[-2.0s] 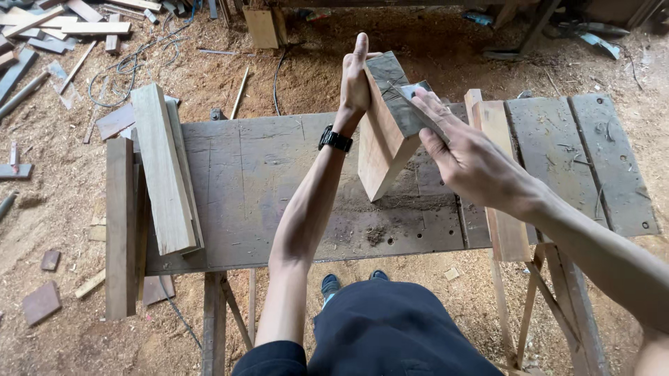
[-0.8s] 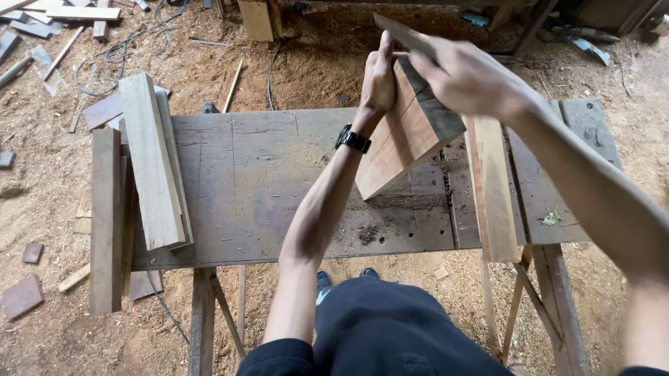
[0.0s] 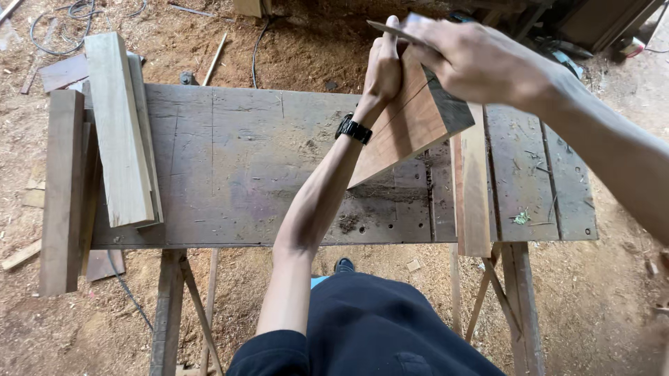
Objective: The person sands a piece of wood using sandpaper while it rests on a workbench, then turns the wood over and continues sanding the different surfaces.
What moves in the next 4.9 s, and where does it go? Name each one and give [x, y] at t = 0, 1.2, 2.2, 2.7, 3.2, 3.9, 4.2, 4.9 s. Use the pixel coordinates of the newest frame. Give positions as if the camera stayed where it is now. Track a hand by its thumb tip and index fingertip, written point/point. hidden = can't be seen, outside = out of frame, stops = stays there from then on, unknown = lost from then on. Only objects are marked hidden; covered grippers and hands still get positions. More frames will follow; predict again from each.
reddish-brown wooden plank: [410, 120] [406, 120] [402, 133] [398, 138] [405, 134] [401, 137] [401, 132] [393, 141]
dark brown sandpaper sheet: [402, 31] [411, 39] [387, 50] [400, 56] [411, 41] [412, 62] [406, 40] [390, 46]
left hand: [392, 23]/[422, 47] [388, 28]/[410, 41] [384, 49]/[400, 57] [385, 49]/[399, 61] [392, 50]/[407, 64] [389, 55]/[409, 61] [384, 44]/[402, 53] [396, 44]/[407, 64]
right hand: [419, 47]/[406, 33] [427, 63]/[417, 44] [404, 78]/[399, 49] [414, 92]/[406, 59] [424, 56]/[418, 34] [440, 105]/[424, 70] [425, 86]/[414, 52] [409, 91]/[403, 52]

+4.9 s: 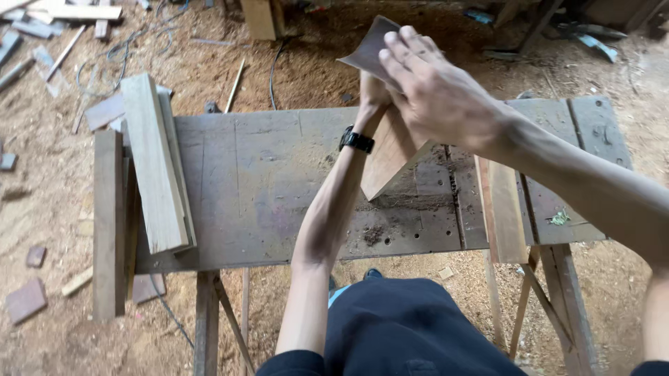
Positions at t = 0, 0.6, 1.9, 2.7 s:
reddish-brown wooden plank: [395, 141] [392, 133] [401, 131] [404, 127]
dark brown sandpaper sheet: [376, 50] [400, 88] [390, 61] [410, 50]
left hand: [389, 47]/[403, 65] [380, 38]/[394, 60] stops
right hand: [399, 91]/[390, 55] [435, 126]/[421, 86] [415, 85]/[406, 44] [432, 83]/[431, 46]

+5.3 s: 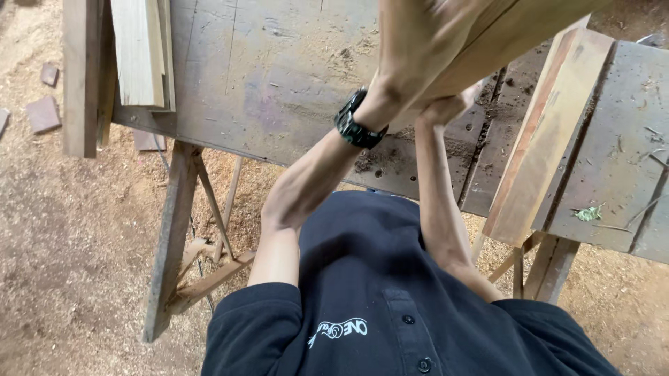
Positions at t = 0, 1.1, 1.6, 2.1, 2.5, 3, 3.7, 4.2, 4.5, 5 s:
reddish-brown wooden plank: [491, 42] [367, 77] [390, 68] [389, 44] [387, 64] [384, 70] [384, 72] [387, 66] stops
dark brown sandpaper sheet: [476, 92] [428, 52] [444, 57] [424, 52] [396, 103] [390, 106] [398, 20] outside [402, 97] [394, 96]
right hand: [471, 57]/[443, 65] [427, 46]/[407, 57] [443, 52]/[436, 53] [415, 62]/[415, 62] [388, 108]/[380, 118] [382, 124]/[381, 104] [383, 36]/[390, 21] [393, 4]/outside [385, 105]/[395, 91] [378, 110]/[387, 93]

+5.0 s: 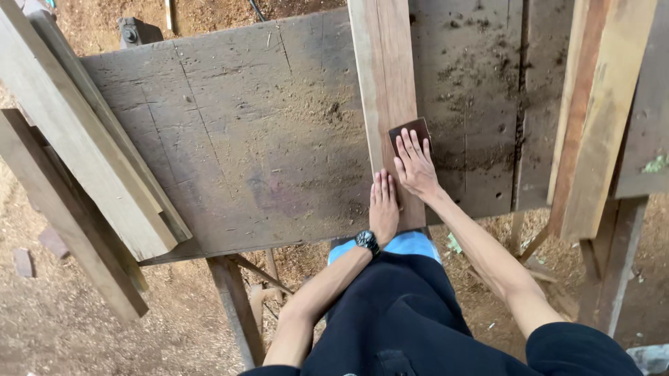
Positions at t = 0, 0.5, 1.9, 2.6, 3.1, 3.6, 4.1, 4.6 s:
reddish-brown wooden plank: [387, 99] [383, 91] [379, 87] [380, 99] [378, 88] [380, 86] [381, 88] [380, 92]
dark brown sandpaper sheet: [410, 138] outside [392, 12] [392, 47] [387, 9] [390, 14] [394, 32] outside
left hand: [401, 205]/[389, 177] [395, 196]/[384, 168] [361, 82]/[349, 61] stops
right hand: [398, 160]/[401, 136] [371, 10]/outside [381, 31]/[382, 4] [381, 62]/[395, 35] [377, 3]/[383, 5] [375, 29]/[385, 1] [381, 51]/[394, 23] outside

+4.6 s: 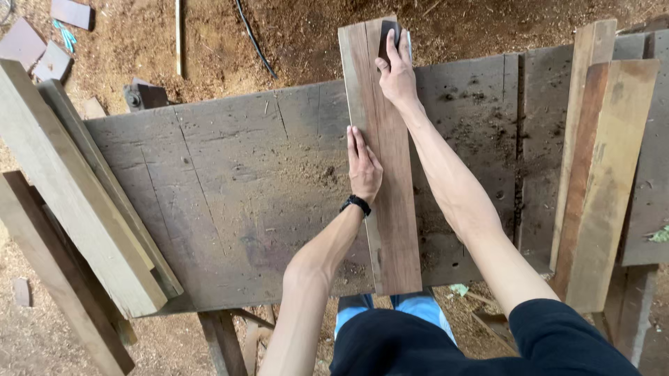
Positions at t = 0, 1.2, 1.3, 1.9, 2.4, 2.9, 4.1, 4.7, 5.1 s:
reddish-brown wooden plank: [384, 157] [389, 173] [389, 174] [388, 170] [386, 166] [386, 158] [383, 151] stops
dark brown sandpaper sheet: [393, 42] [402, 114] [398, 85] [406, 136] [399, 48] [401, 17] [392, 26] [392, 11] [385, 9]
right hand: [378, 56]/[391, 26] [389, 129]/[400, 102] [385, 101]/[396, 73] [391, 150]/[403, 124] [390, 75]/[398, 47] [398, 32]/[403, 11] [386, 42]/[382, 28] [384, 18]/[380, 9] [381, 21]/[379, 13]

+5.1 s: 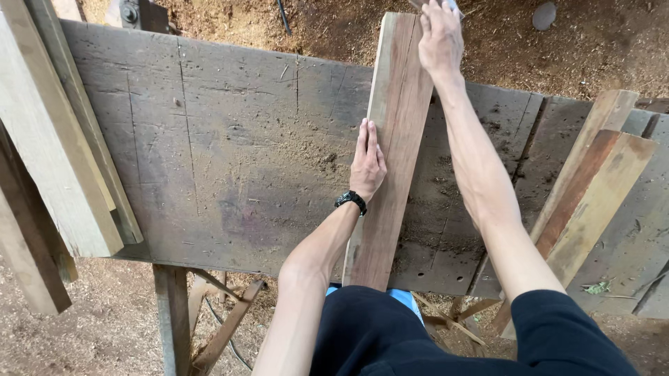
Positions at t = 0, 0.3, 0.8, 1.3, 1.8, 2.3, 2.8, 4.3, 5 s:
dark brown sandpaper sheet: [435, 5] [423, 5] [421, 10] [419, 16] outside [425, 1] [406, 10] [387, 0] [376, 39]
right hand: [427, 18]/[426, 8] [417, 23]/[417, 11] [413, 28]/[414, 11] [414, 38]/[416, 21] [420, 22]/[425, 3] [417, 24]/[421, 4] [401, 34]/[403, 16] [386, 26]/[384, 8] [394, 55]/[375, 43]

